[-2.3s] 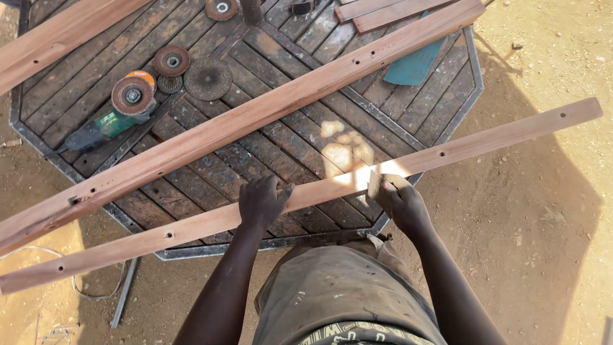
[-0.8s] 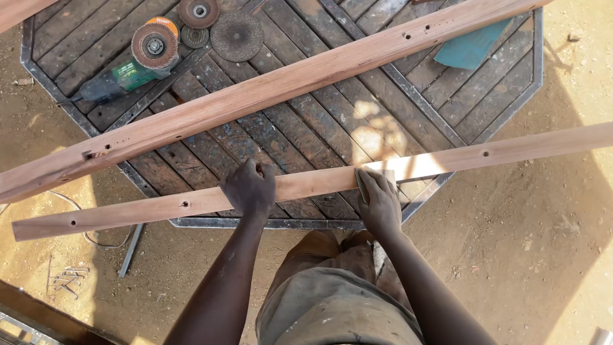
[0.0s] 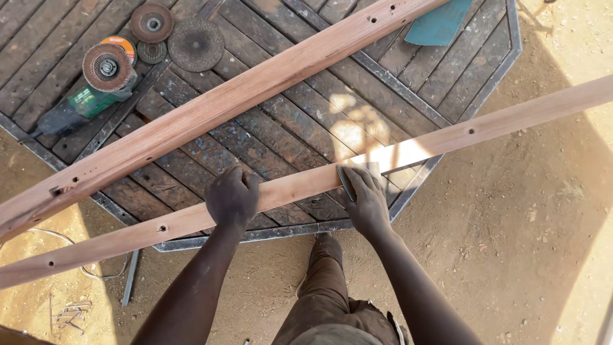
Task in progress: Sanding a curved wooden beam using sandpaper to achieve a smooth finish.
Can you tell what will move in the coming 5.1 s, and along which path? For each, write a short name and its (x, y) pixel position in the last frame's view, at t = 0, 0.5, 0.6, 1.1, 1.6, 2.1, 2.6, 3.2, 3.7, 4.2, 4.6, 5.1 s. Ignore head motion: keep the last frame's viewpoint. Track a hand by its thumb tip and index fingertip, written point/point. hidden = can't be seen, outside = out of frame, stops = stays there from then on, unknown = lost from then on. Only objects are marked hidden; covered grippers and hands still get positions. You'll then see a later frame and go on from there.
folded grey sandpaper: (361, 176) (319, 192) (341, 181) (374, 183) (344, 191) (296, 196) (371, 164) (346, 173) (392, 164) (332, 196) (316, 194) (372, 173)
right hand: (337, 190)/(344, 169) (300, 209)/(298, 186) (325, 200)/(320, 181) (347, 196)/(345, 179) (326, 200)/(330, 182) (292, 216)/(286, 198) (346, 182)/(341, 171) (336, 190)/(330, 176) (382, 175)/(378, 165) (318, 209)/(318, 188) (316, 210)/(307, 189) (344, 191)/(340, 173)

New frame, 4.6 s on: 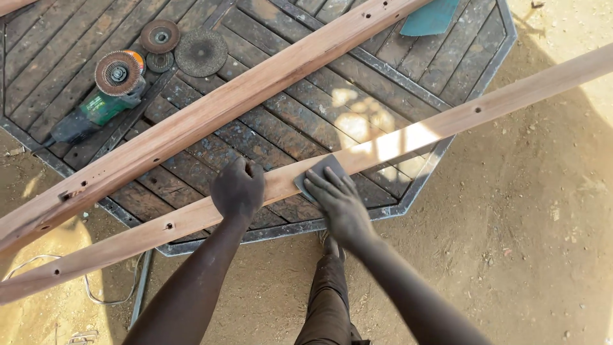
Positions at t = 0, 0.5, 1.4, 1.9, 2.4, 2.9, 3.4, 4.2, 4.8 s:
curved wooden beam: (324, 168) (322, 169) (330, 162) (331, 165) (317, 165) (307, 164) (296, 175) (297, 172) (303, 174)
folded grey sandpaper: (323, 179) (379, 154) (344, 166) (312, 176) (288, 187) (275, 215) (270, 199) (276, 200) (268, 208)
left hand: (249, 163)/(247, 178) (246, 161)/(249, 177) (247, 162)/(249, 177) (248, 159)/(248, 178) (254, 159)/(253, 171) (250, 174)/(244, 179) (241, 176)/(231, 186) (240, 174)/(230, 185) (236, 175)/(230, 185)
right hand: (324, 196)/(312, 175) (352, 176)/(345, 159) (324, 181)/(325, 162) (297, 195)/(297, 173) (262, 199)/(268, 181) (292, 207)/(308, 203) (292, 171)/(306, 195) (306, 180)/(312, 198) (296, 188)/(297, 206)

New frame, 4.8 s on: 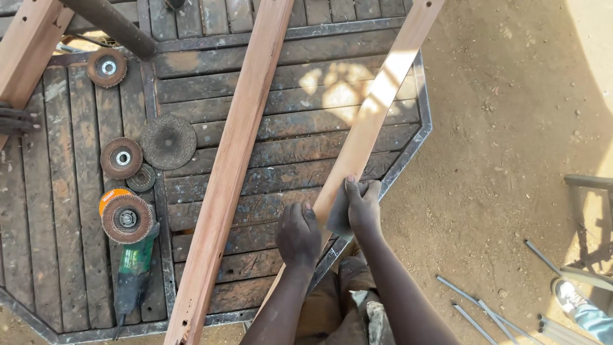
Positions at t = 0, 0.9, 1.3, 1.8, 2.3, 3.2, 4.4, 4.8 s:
curved wooden beam: (351, 161) (348, 161) (355, 154) (351, 157) (349, 161) (355, 147) (349, 150) (360, 141)
folded grey sandpaper: (341, 209) (333, 211) (349, 187) (360, 149) (365, 143) (370, 138) (364, 151) (374, 146)
right hand: (350, 176)/(358, 188) (348, 169)/(358, 181) (354, 152)/(371, 162) (356, 127)/(378, 131) (367, 116)/(377, 127) (375, 112)/(378, 121) (377, 120)/(372, 132) (382, 114)/(380, 128)

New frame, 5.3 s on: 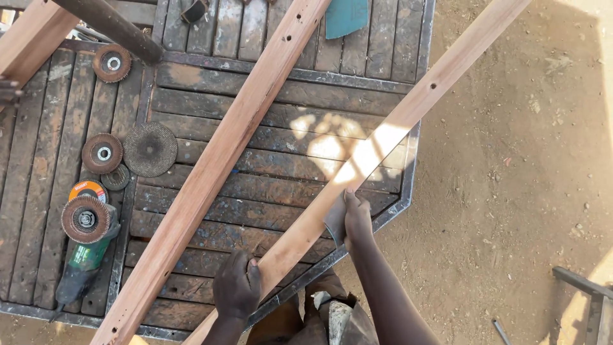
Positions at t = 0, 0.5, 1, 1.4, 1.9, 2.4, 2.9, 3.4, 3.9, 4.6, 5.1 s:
curved wooden beam: (327, 204) (327, 206) (327, 205) (327, 207) (329, 207) (325, 208) (322, 212) (316, 219) (294, 244) (307, 236) (317, 219)
folded grey sandpaper: (336, 218) (342, 211) (351, 211) (346, 222) (355, 210) (346, 222) (367, 214) (338, 212) (327, 223) (316, 229) (315, 230)
left hand: (253, 262)/(249, 267) (253, 264)/(250, 266) (253, 262)/(250, 264) (253, 263)/(248, 264) (253, 264)/(250, 262) (256, 260)/(250, 261) (256, 263)/(250, 265) (256, 259)/(250, 264) (220, 302)/(214, 303) (166, 343)/outside (167, 321)/(180, 324)
right hand: (351, 187)/(352, 194) (355, 187)/(358, 188) (361, 185)/(365, 191) (354, 189)/(360, 196) (361, 183)/(372, 180) (350, 193)/(360, 201) (374, 201)/(387, 195) (337, 218)/(341, 216) (309, 234)/(315, 211) (302, 233)/(314, 212) (299, 241)/(309, 217)

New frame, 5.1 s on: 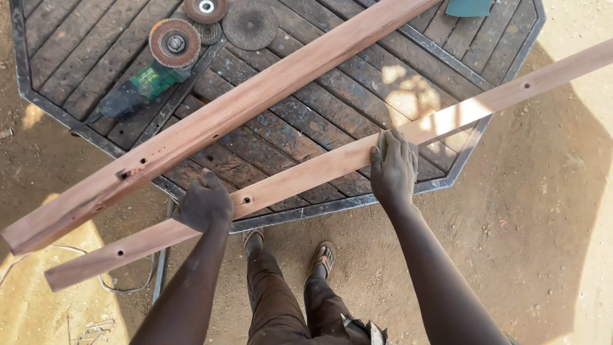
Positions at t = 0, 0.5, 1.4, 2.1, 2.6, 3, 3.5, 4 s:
folded grey sandpaper: (391, 146) (383, 161) (364, 163) (383, 148) (358, 156) (396, 147) (367, 158) (361, 168)
right hand: (374, 148)/(388, 134) (356, 165)/(359, 145) (337, 180)/(333, 164) (351, 165)/(346, 150) (337, 168)/(329, 155) (374, 150)/(365, 142) (341, 179)/(345, 152) (338, 185)/(339, 165)

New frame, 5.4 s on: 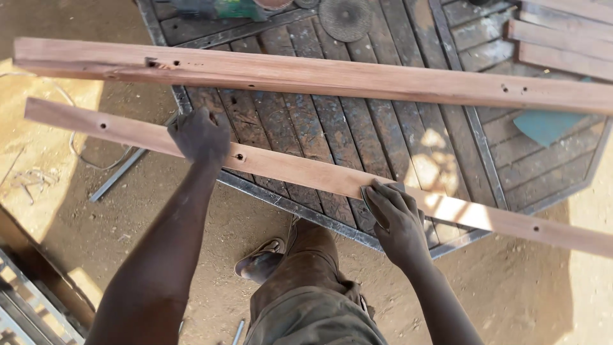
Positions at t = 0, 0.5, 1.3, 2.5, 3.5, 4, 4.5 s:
curved wooden beam: (386, 190) (383, 200) (354, 153) stops
folded grey sandpaper: (385, 197) (393, 191) (422, 193) (377, 183) (360, 177) (376, 177) (430, 191)
left hand: (215, 113)/(213, 122) (322, 162)/(322, 169) (420, 203)/(421, 212) (372, 194)/(378, 207) (355, 188)/(363, 201) (369, 190)/(373, 211) (423, 202)/(426, 212)
right hand: (378, 228)/(366, 192) (395, 195)/(385, 184) (408, 185)/(412, 165) (367, 185)/(368, 154) (353, 179)/(355, 147) (368, 177)/(367, 145) (439, 167)/(443, 161)

